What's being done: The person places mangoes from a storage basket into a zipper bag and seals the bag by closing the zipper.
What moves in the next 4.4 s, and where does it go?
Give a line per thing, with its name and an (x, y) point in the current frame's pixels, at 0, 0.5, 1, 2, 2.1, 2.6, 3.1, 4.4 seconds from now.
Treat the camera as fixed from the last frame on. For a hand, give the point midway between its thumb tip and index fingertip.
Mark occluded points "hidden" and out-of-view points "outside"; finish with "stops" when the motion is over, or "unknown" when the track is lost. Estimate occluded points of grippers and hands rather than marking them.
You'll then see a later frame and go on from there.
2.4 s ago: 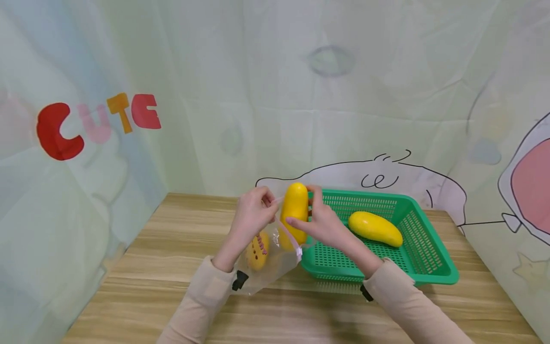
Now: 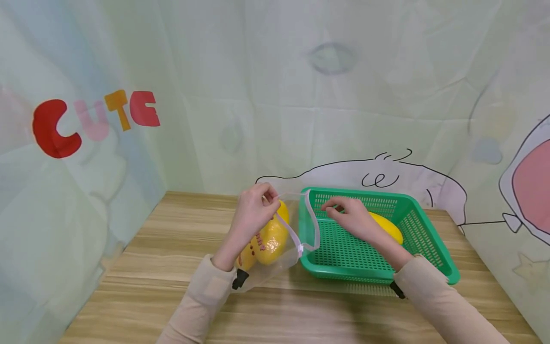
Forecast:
right hand: (313, 209) (326, 211) (335, 213) (345, 215) (347, 215) (348, 217) (347, 220) (355, 222)

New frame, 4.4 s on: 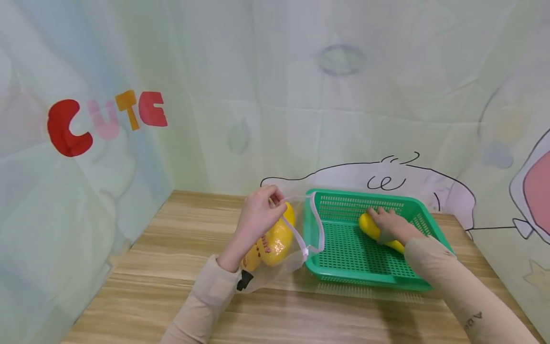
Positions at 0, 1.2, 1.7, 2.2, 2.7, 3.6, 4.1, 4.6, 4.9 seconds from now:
yellow mango: (381, 231) (361, 228) (350, 221) (341, 217) (333, 215) (318, 212) (313, 214) (307, 221) (299, 228)
right hand: (360, 224) (341, 217) (332, 209) (324, 206) (318, 203) (305, 198) (302, 200) (300, 205) (295, 208)

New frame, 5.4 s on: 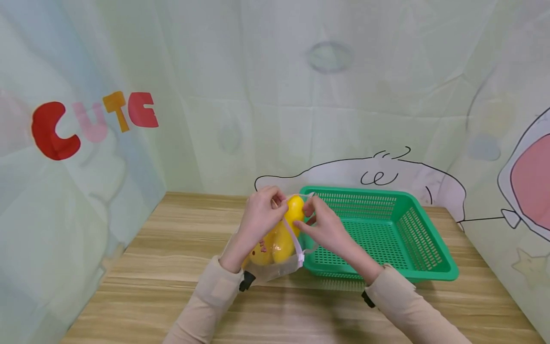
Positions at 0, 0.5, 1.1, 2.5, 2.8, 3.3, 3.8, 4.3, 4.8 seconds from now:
clear zipper bag: (278, 244) (278, 242) (277, 242) (269, 246) (269, 246) (267, 245) stops
left hand: (275, 203) (276, 205) (276, 206) (279, 220) (278, 239) (287, 267) (288, 276) (282, 278) (274, 275)
right hand: (288, 216) (295, 214) (301, 197) (297, 199) stops

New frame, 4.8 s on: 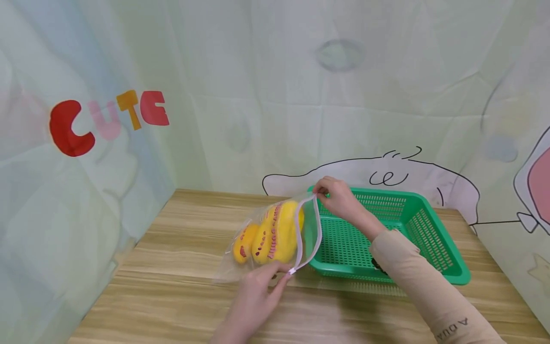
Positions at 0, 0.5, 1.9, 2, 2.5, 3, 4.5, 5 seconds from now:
clear zipper bag: (272, 240) (267, 232) (255, 224) (256, 224) (256, 224) (257, 224) (262, 229) (264, 227)
yellow mango: (285, 232) (280, 227) (265, 220) (265, 219) (266, 220) (266, 222) (268, 231) (268, 231)
left hand: (281, 273) (256, 258) (192, 216) (191, 215) (188, 210) (190, 212) (195, 212) (195, 213)
right hand: (304, 195) (306, 193) (302, 195) (303, 195) (305, 196) (305, 198) (219, 212) (204, 214)

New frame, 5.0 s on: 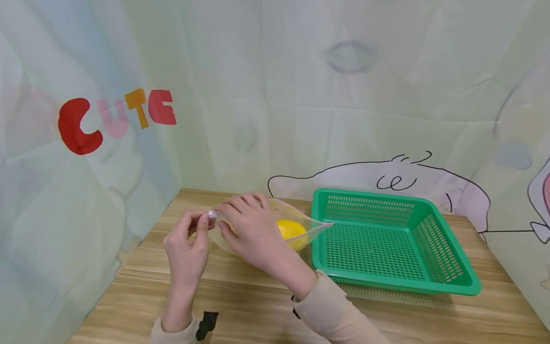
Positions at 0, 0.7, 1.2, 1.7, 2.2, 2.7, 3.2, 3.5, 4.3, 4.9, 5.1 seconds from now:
right hand: (210, 215) (202, 213) (204, 213) (205, 214) (205, 215) (209, 214) (213, 214) (215, 214) (220, 214) (225, 214) (227, 215)

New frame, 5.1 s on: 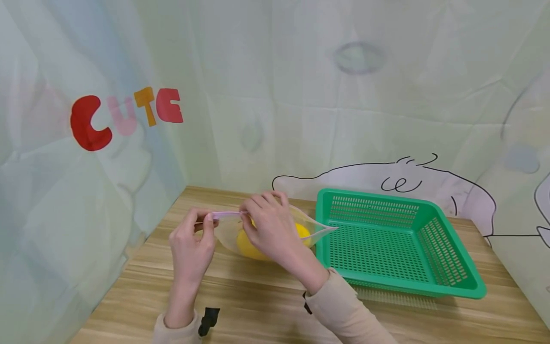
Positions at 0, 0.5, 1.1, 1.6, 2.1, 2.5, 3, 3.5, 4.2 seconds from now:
right hand: (233, 213) (237, 214) (241, 215) (244, 215) (248, 214) (253, 214) (257, 215) (264, 215) (275, 217)

